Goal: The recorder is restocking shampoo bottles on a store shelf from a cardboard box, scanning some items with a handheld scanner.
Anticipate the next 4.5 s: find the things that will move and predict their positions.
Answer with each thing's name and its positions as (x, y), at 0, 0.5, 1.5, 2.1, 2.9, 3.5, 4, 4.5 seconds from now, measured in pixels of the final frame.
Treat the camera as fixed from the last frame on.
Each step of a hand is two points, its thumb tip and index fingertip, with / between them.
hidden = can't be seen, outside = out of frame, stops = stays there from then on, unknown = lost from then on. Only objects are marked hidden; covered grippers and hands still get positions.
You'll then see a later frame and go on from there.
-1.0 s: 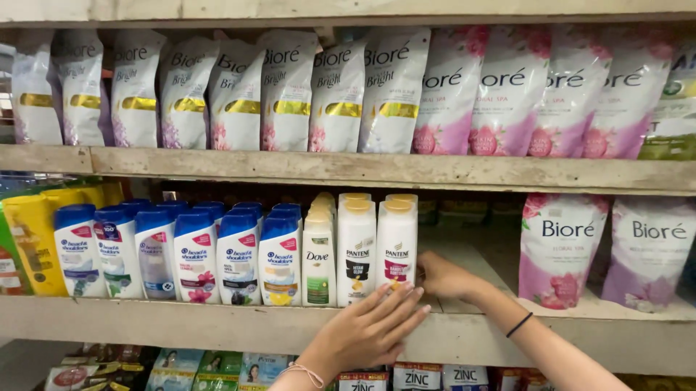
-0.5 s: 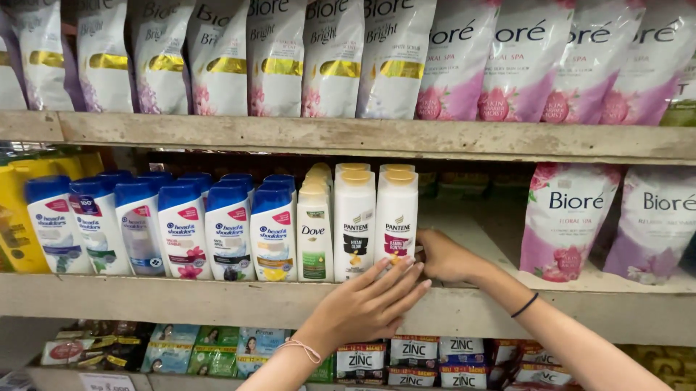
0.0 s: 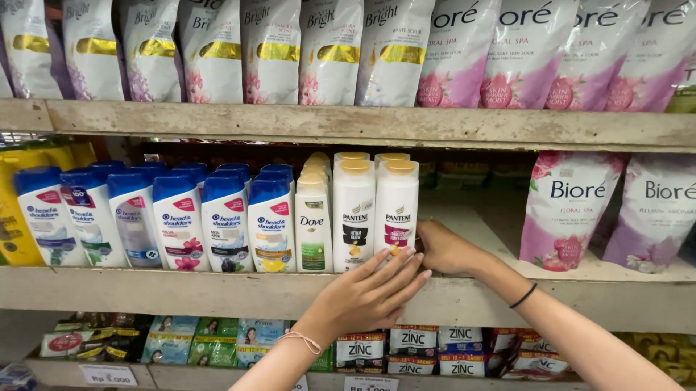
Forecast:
left hand: (402, 306)/(427, 270) (398, 321)/(435, 290) outside outside outside outside outside outside
right hand: (412, 258)/(393, 239) (429, 264)/(407, 223) outside outside outside outside outside outside

